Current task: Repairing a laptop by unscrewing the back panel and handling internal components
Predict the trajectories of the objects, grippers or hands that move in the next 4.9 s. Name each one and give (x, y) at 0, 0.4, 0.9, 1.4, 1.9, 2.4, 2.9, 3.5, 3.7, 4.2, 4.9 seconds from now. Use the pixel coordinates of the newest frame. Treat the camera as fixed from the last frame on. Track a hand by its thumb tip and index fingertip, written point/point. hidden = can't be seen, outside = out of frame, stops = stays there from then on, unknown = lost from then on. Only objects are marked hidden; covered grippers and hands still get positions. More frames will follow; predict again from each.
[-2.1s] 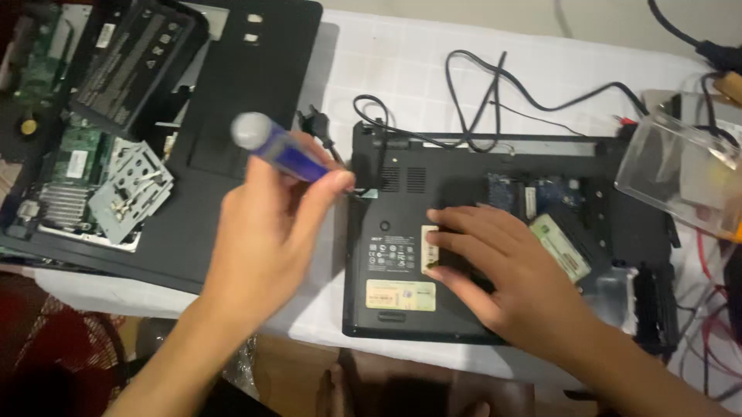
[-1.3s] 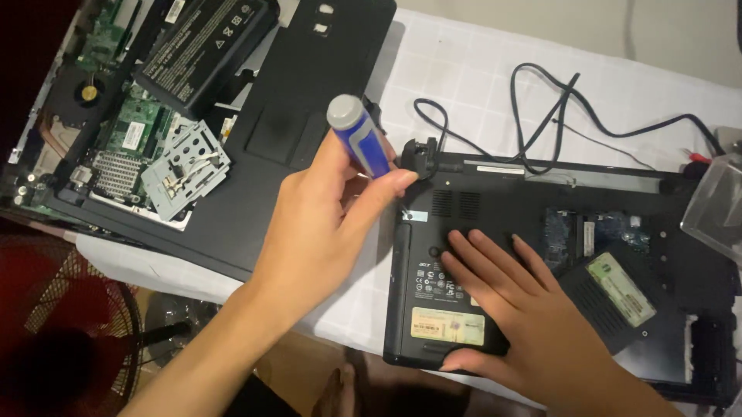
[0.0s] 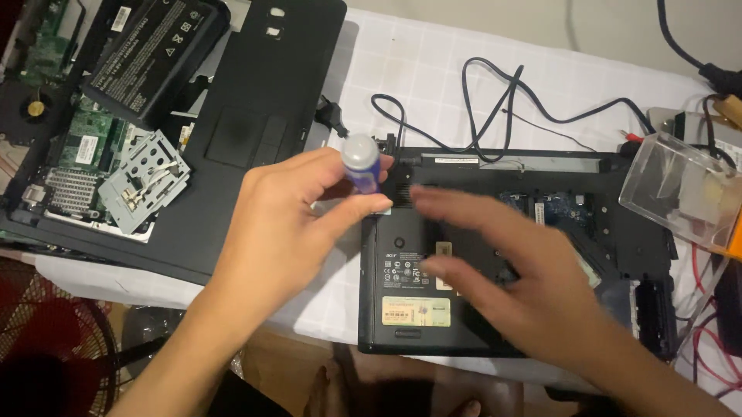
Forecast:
blue and grey screwdriver: (363, 169) (394, 182) (381, 177) (392, 160) (371, 172) (390, 155) (385, 170) (396, 176) (388, 172) (415, 182) (378, 170)
left hand: (387, 202)/(386, 174) (388, 206)/(395, 174) (370, 205)/(379, 201) (381, 194)/(380, 173) (392, 200)/(398, 175) (388, 197)/(397, 183) (404, 203)/(357, 197) (399, 221)/(425, 170) (391, 216)/(353, 206) (374, 203)/(357, 204) (389, 202)/(400, 150)
right hand: (429, 266)/(420, 206) (382, 214)/(421, 158) (359, 191)/(376, 157) (379, 193)/(375, 110) (368, 190)/(364, 152) (379, 181)/(361, 115) (371, 210)/(360, 129) (369, 201)/(388, 137) (362, 221)/(356, 144) (356, 216)/(367, 186) (368, 197)/(386, 153)

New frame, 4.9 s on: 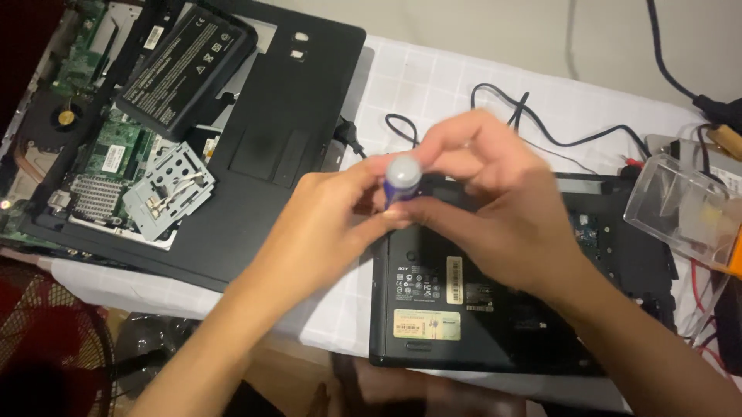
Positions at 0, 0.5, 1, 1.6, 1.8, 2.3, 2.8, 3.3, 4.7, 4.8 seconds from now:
blue and grey screwdriver: (400, 185) (410, 186) (397, 192) (334, 181) (321, 186) (317, 179) (355, 187) (429, 166) (394, 172) (398, 170)
left hand: (406, 216)/(418, 167) (412, 217)/(399, 206) (409, 216)/(372, 212) (400, 207)/(363, 198) (394, 192)/(342, 207) (396, 184)/(348, 201) (420, 195)/(366, 203) (416, 189)/(436, 134) (413, 204)/(431, 180) (426, 208)/(381, 199)
right hand: (393, 211)/(412, 170) (391, 211)/(391, 159) (381, 215)/(388, 188) (432, 210)/(435, 212) (425, 216)/(430, 216) (417, 223)/(418, 218) (414, 225)/(410, 213) (398, 219)/(381, 196) (395, 225)/(380, 207) (402, 217)/(395, 221)

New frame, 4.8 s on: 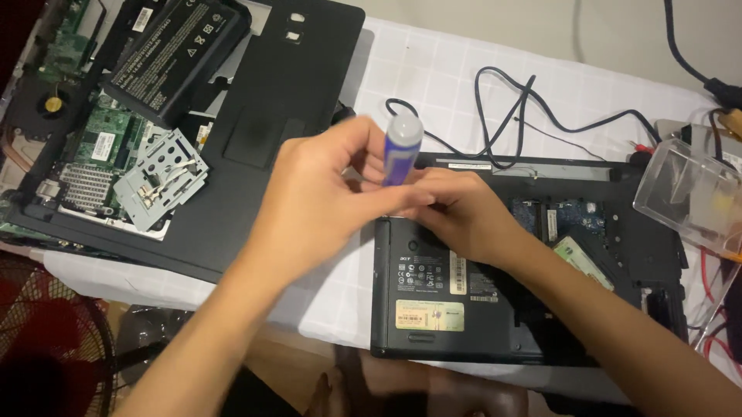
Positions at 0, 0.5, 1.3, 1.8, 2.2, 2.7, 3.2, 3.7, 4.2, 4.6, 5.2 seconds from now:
blue and grey screwdriver: (400, 156) (405, 152) (389, 141) (393, 168) (401, 184) (387, 163) (414, 172) (405, 193) (407, 171) (415, 177) (411, 151)
left hand: (430, 197)/(383, 187) (416, 186)/(415, 171) (412, 182)/(402, 158) (420, 201)/(374, 186) (415, 216)/(404, 208) (428, 199)/(387, 187) (435, 211)/(399, 197) (431, 222)/(436, 186) (420, 212)/(436, 173) (427, 210)/(426, 173) (413, 187)/(427, 160)
right hand: (404, 208)/(397, 212) (395, 209)/(371, 192) (398, 205)/(393, 209) (389, 229)/(389, 214) (391, 213)/(412, 212) (385, 221)/(386, 215) (398, 215)/(402, 207) (392, 219)/(400, 209) (397, 213)/(394, 210) (403, 210)/(456, 219) (396, 214)/(388, 207)

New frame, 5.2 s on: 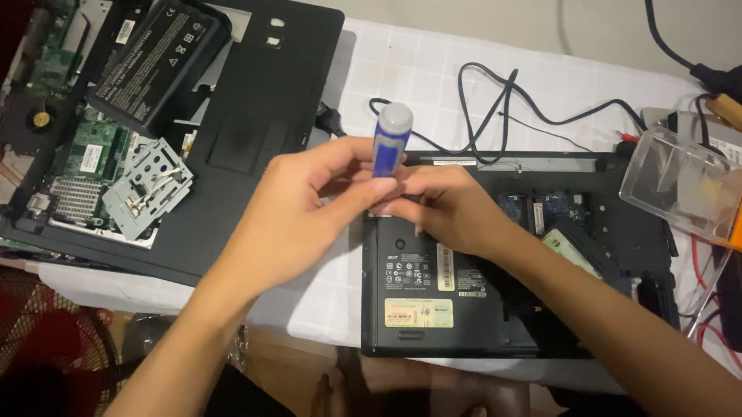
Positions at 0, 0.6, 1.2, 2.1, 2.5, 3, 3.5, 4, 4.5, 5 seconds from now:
blue and grey screwdriver: (388, 151) (376, 151) (377, 154) (274, 110) (276, 110) (269, 109) (271, 108) (281, 110) (291, 126) (403, 184)
left hand: (391, 187)/(405, 158) (385, 186)/(404, 153) (393, 189)/(397, 171) (312, 129)/(305, 119) (316, 133)/(311, 119) (312, 128)/(305, 118) (319, 134)/(306, 115) (326, 131)/(317, 116) (341, 156)/(315, 129) (425, 214)/(417, 201)
right hand: (382, 213)/(373, 207) (380, 209)/(369, 203) (382, 206)/(375, 208) (386, 209)/(376, 215) (381, 205)/(379, 215) (405, 212)/(400, 233) (384, 223)/(397, 227) (363, 238)/(389, 221) (556, 286)/(554, 237) (737, 298)/(724, 295)

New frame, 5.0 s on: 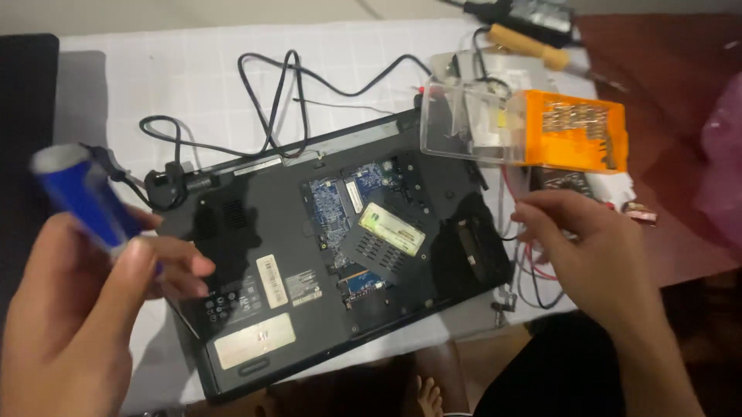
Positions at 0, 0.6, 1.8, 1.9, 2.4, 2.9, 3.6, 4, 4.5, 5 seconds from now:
blue and grey screwdriver: (102, 218) outside (20, 210) (39, 212) (152, 245) (97, 252) (129, 225) (89, 234) (32, 261) (86, 227)
black Acer laptop with stickers: (340, 246) (364, 243) (345, 239) stops
left hand: (144, 242)/(153, 226) (35, 239)/(31, 209) (66, 223)/(74, 220) (89, 224)/(86, 228) (145, 258)/(143, 256) (81, 264)/(114, 218) (159, 244)/(107, 242) (125, 255)/(80, 228) (50, 275)/(76, 202) (91, 261)/(98, 206)
right hand: (521, 212)/(517, 212) (498, 249)/(512, 218) (512, 275)/(497, 225) (506, 283)/(488, 232) (192, 288)/(187, 250) (180, 256)/(152, 256) (177, 256)/(189, 246) (186, 249)/(187, 251) (175, 253)/(191, 256) (188, 249)/(194, 254)

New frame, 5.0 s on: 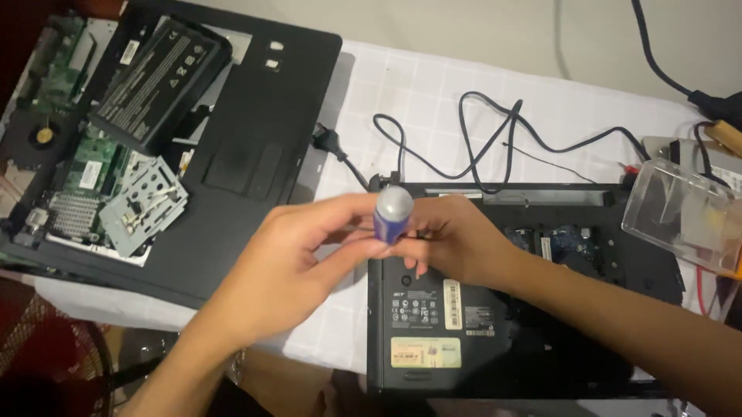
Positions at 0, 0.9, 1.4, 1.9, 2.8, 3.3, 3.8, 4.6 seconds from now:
blue and grey screwdriver: (391, 221) (354, 205) (358, 206) (381, 153) (461, 157) (424, 158) (405, 163) (395, 208)
left hand: (386, 251)/(403, 207) (387, 229)/(390, 233) (390, 229)/(392, 235) (359, 209)/(382, 209) (361, 260)/(381, 251) (327, 214)/(346, 199) (335, 210)/(356, 193) (387, 238)/(387, 232)
right hand: (388, 249)/(391, 255) (393, 214)/(387, 237) (395, 214)/(395, 245) (398, 229)/(403, 244) (400, 224)/(400, 235) (386, 231)/(391, 244) (384, 233)/(381, 236) (387, 254)/(386, 234)

